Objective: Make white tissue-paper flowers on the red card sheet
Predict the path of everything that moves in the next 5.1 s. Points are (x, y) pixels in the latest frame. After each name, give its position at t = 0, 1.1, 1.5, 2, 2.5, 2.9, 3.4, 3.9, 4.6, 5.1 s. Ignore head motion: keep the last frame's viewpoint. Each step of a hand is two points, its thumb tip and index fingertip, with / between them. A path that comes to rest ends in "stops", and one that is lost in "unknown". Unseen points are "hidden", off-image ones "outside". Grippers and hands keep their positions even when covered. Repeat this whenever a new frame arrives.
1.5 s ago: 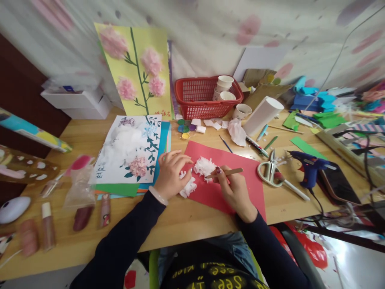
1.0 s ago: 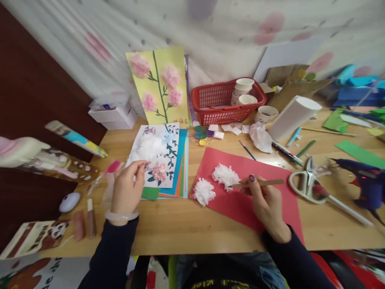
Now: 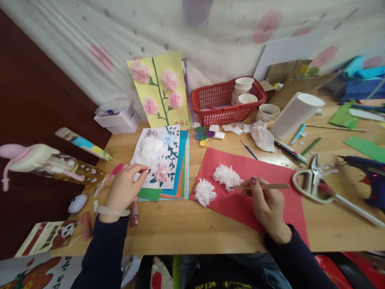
wooden craft stick: (263, 187) (256, 194) (249, 191) (232, 191) (229, 213) (227, 213) (252, 190) (254, 195) (287, 195) (293, 199)
left hand: (147, 171)/(149, 171) (222, 180)/(220, 183) (212, 185)/(215, 172) (220, 205)/(213, 167) stops
right hand: (251, 181)/(241, 187) (244, 186)/(236, 191) (239, 185)/(232, 186) (232, 189)/(226, 192) (224, 198)/(219, 200) (222, 198)/(220, 200) (242, 183)/(234, 186) (244, 188)/(235, 189) (277, 189)/(268, 184) (281, 193)/(269, 189)

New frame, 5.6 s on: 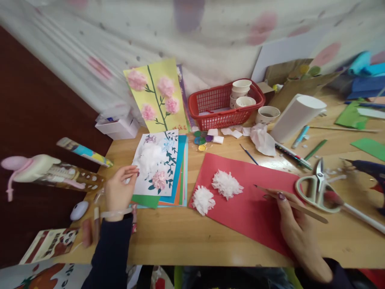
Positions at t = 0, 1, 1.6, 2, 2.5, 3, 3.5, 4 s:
wooden craft stick: (291, 203) (290, 203) (269, 205) (246, 197) (253, 199) (254, 198) (258, 202) (248, 206)
small white tissue square: hidden (160, 178) (174, 190) (201, 209) (216, 198) (222, 203) (220, 202) (223, 198)
left hand: (136, 174)/(137, 169) (159, 184)/(160, 178) (173, 187)/(173, 187) (206, 200)/(209, 202) (213, 193)/(215, 196) (219, 197)/(222, 200) (216, 196)/(217, 199) (218, 190)/(220, 192)
right hand: (279, 196)/(268, 192) (278, 196)/(268, 195) (253, 201)/(248, 200) (236, 195)/(232, 195) (242, 194)/(238, 197) (242, 194)/(238, 195) (248, 198)/(242, 200) (239, 202)/(232, 201)

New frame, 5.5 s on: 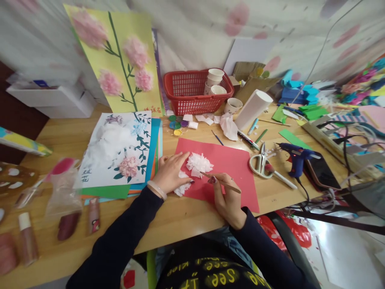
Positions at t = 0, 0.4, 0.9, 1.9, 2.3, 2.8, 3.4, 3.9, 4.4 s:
wooden craft stick: (221, 182) (212, 183) (203, 183) (207, 187) (223, 186) (249, 180) (258, 177) (275, 177) (253, 179)
red card sheet with white tissue flowers: (215, 170) (215, 170) (215, 170) (215, 170) (215, 170) (215, 170) (219, 176) (215, 176) (207, 184)
left hand: (192, 179)/(190, 154) (192, 178)/(190, 155) (192, 177)/(191, 155) (192, 178)/(191, 155) (192, 178)/(191, 155) (196, 187)/(198, 176) (179, 191)/(167, 192) (194, 170)/(173, 156) (186, 170)/(184, 157)
right hand: (215, 180)/(208, 178) (207, 180)/(200, 177) (201, 177)/(192, 175) (204, 184)/(196, 182) (216, 183)/(209, 179) (242, 177)/(236, 174) (254, 176)/(242, 172) (271, 174)/(258, 169) (253, 174)/(243, 176)

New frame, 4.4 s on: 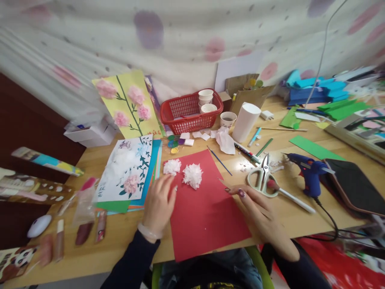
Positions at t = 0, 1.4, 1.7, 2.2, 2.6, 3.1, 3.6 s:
wooden craft stick: (241, 198) (223, 195) (221, 195) (225, 203) (225, 202) (228, 206) (228, 195)
left hand: (174, 187)/(173, 175) (185, 245)/(181, 214) (180, 245)/(178, 216) (178, 249)/(155, 220) (184, 227)/(163, 203) (189, 200)/(177, 180) (187, 200)/(182, 180)
right hand: (239, 193)/(231, 194) (226, 200)/(220, 196) (225, 200)/(218, 196) (221, 205)/(214, 203) (221, 204)/(213, 202) (224, 207)/(217, 204) (223, 196)/(217, 191)

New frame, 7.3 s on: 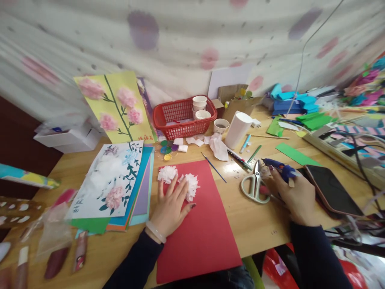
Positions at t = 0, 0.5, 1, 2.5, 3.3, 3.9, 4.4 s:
wooden craft stick: (291, 183) (344, 203) (253, 188) hidden hidden (225, 184) (225, 184)
right hand: (270, 170)/(274, 175) (297, 186)/(308, 184) (291, 213)/(259, 189) (236, 199)/(231, 186) (237, 200)/(231, 186) (244, 181)/(241, 174) (237, 176)/(238, 177)

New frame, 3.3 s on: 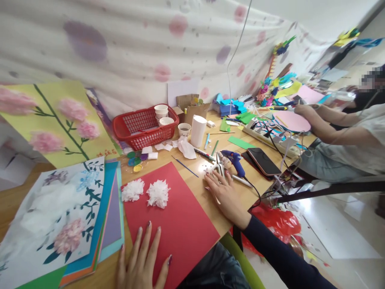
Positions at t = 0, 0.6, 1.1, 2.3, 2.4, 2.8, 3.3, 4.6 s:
right hand: (209, 188)/(202, 179) (211, 171)/(208, 166) (206, 169)/(207, 170) (201, 174)/(210, 173) (204, 176)/(214, 175) (203, 162)/(210, 164) (248, 143)/(257, 136) (251, 239)/(232, 222)

